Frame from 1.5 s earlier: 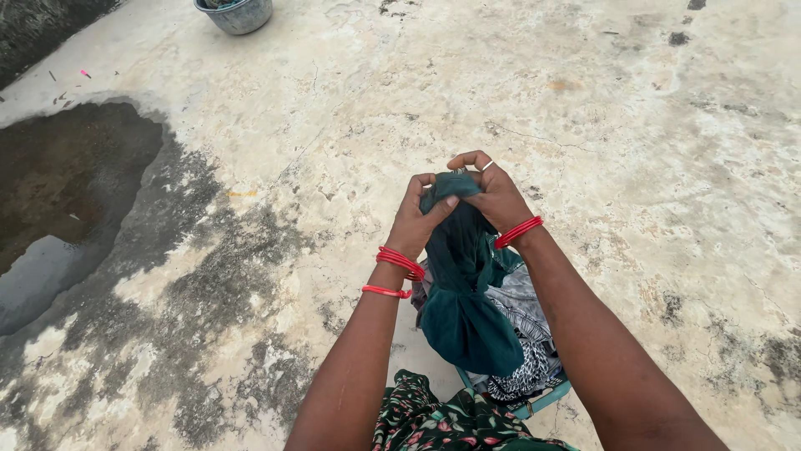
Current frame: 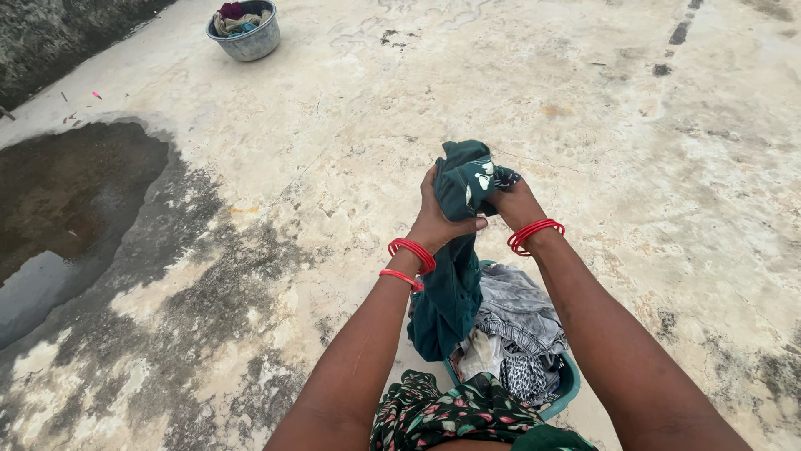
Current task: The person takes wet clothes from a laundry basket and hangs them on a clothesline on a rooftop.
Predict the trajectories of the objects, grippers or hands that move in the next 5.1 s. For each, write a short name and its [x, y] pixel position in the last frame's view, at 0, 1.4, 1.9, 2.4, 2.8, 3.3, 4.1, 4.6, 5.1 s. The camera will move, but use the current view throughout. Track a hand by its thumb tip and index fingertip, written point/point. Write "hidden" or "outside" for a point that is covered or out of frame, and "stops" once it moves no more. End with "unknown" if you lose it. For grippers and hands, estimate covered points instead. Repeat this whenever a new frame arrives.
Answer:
dark teal garment: [453, 244] [480, 235] [481, 250] [474, 251] [489, 261] [495, 272] [500, 251] [490, 243] [499, 212]
left hand: [484, 222]/[436, 165] [496, 256]/[456, 201] [512, 207]/[494, 159] [487, 199]/[493, 195] [510, 198]/[490, 165] [498, 185]/[509, 197] [517, 197]/[489, 170] [474, 198]/[510, 224] [505, 191]/[509, 195]
right hand: [481, 192]/[479, 182] [470, 158]/[458, 135] [495, 162]/[485, 135] [478, 177]/[466, 161] [468, 127]/[478, 115] [475, 154]/[472, 148] [527, 96]/[518, 95] [492, 165]/[461, 153] [516, 128]/[510, 121]

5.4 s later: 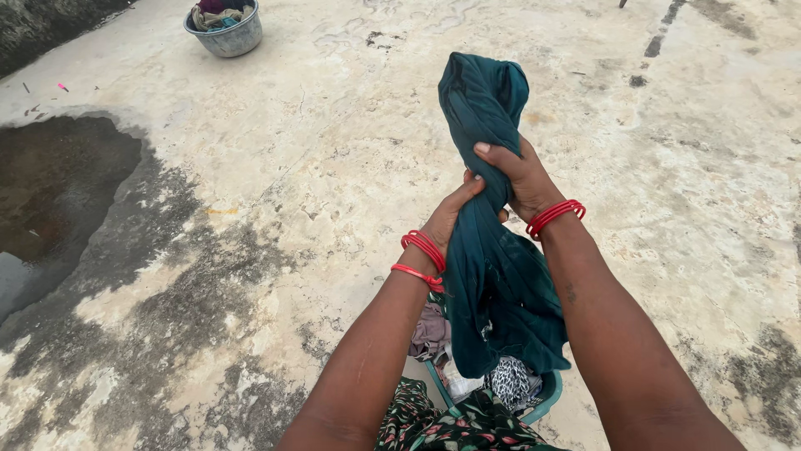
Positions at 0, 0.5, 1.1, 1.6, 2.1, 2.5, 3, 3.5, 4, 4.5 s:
dark teal garment: [491, 219] [489, 218] [490, 235] [507, 236] [504, 245] [487, 235] [487, 235] [468, 237] [439, 236] [383, 232]
left hand: [485, 180]/[501, 187] [462, 173]/[494, 189] [476, 196]/[487, 204] [508, 205]/[488, 205] [490, 201]/[503, 214] [453, 187]/[478, 191] [462, 201]/[472, 204] [431, 191]/[457, 206] [407, 188]/[427, 189] [339, 204]/[341, 207]
right hand: [484, 143]/[475, 138] [534, 152]/[479, 143] [506, 161]/[514, 146] [471, 161]/[515, 127] [474, 166]/[504, 127] [507, 155]/[491, 152] [478, 170]/[501, 139] [441, 184]/[466, 132] [425, 160]/[434, 130] [370, 198]/[364, 176]

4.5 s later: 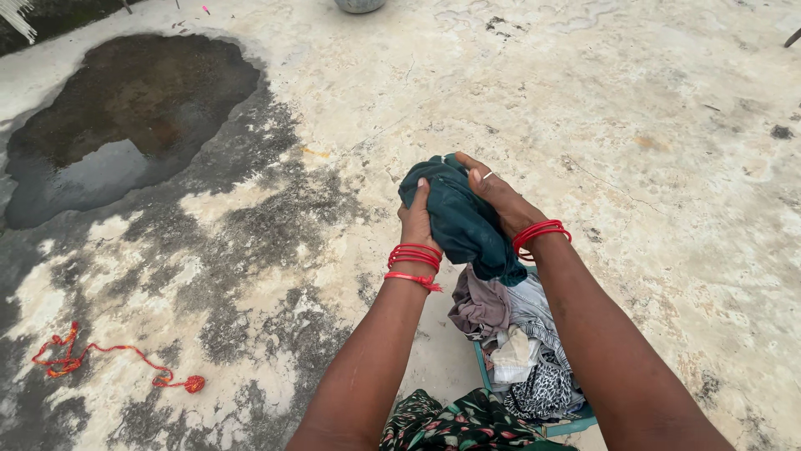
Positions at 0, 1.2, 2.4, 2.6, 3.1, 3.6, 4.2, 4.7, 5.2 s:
dark teal garment: [463, 215] [293, 233] [127, 169] [94, 171] [73, 160] [48, 132] [20, 114] outside outside
left hand: [431, 176]/[428, 181] [240, 195]/[231, 187] [115, 237]/[120, 247] [21, 216]/[29, 217] [17, 143]/[3, 136] outside outside outside outside
right hand: [464, 177]/[462, 155] [297, 143]/[297, 148] [101, 113]/[95, 114] [86, 123]/[85, 127] [70, 149]/[66, 136] [35, 108]/[35, 102] outside/[4, 84] outside outside

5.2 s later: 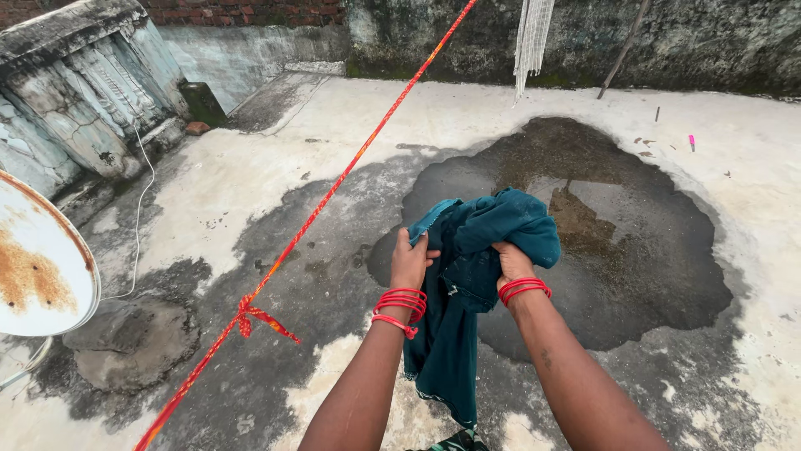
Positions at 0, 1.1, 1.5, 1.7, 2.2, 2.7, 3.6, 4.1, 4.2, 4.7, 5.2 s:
dark teal garment: [469, 269] [497, 137] [515, 109] [524, 96] [534, 61] [538, 10] [484, 29] [477, 101] [475, 107] [486, 92] [482, 58]
left hand: [424, 231]/[422, 237] [476, 100]/[467, 108] [510, 76]/[498, 76] [512, 67]/[497, 74] [513, 30]/[511, 27] outside [452, 49]/[450, 55] [454, 74]/[451, 86] [452, 78]/[448, 89] [455, 70]/[450, 79] [473, 54]/[464, 55]
right hand: [487, 236]/[489, 230] [519, 119]/[521, 116] [529, 81]/[530, 80] [536, 69]/[539, 65] [543, 37]/[548, 32] outside [489, 1]/outside [476, 25]/[474, 23] [478, 43]/[478, 39] [493, 12]/[499, 18] [489, 31]/[497, 38]

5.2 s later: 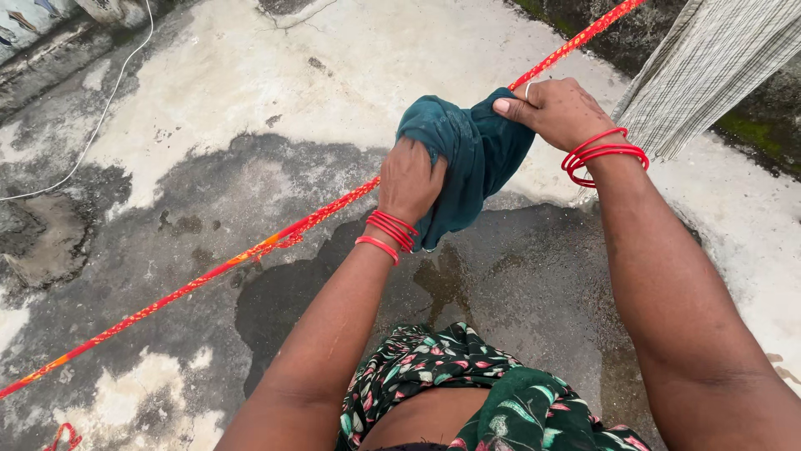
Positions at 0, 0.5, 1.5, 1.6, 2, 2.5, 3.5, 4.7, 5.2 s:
dark teal garment: [466, 160] [476, 211] [469, 190] [471, 194] [454, 239] [474, 212] [473, 178] [473, 188] [470, 184]
left hand: [444, 154]/[428, 148] [441, 185]/[424, 188] [447, 190]/[428, 171] [460, 172]/[446, 148] [524, 112]/[508, 112] [579, 51]/[565, 66] [488, 101]/[470, 77] [468, 115]/[441, 121] [441, 137]/[430, 123]
right hand: [499, 108]/[522, 113] [432, 188]/[434, 160] [524, 138]/[512, 123] [522, 137]/[502, 123] [548, 88]/[561, 76] [600, 28]/[600, 29] [515, 78]/[513, 88] [525, 69]/[524, 104] [454, 99]/[465, 88]

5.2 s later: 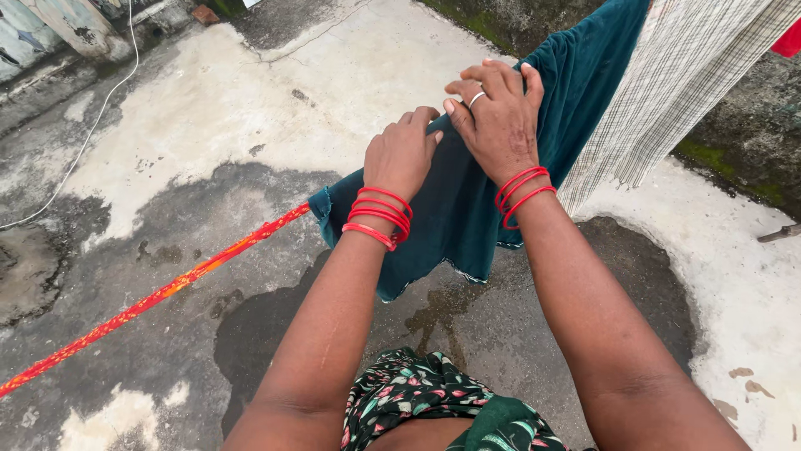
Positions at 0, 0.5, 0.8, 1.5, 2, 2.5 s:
dark teal garment: [469, 182] [500, 161] [505, 152] [505, 152] [505, 152] hidden
left hand: [441, 138]/[430, 125] [407, 167]/[383, 128] [394, 189]/[361, 149] [289, 277]/[252, 260] [174, 438]/[127, 444] outside
right hand: [453, 101]/[462, 91] [413, 126]/[420, 117] [412, 138]/[424, 111] [306, 239]/[308, 209] [190, 390]/[192, 359] outside

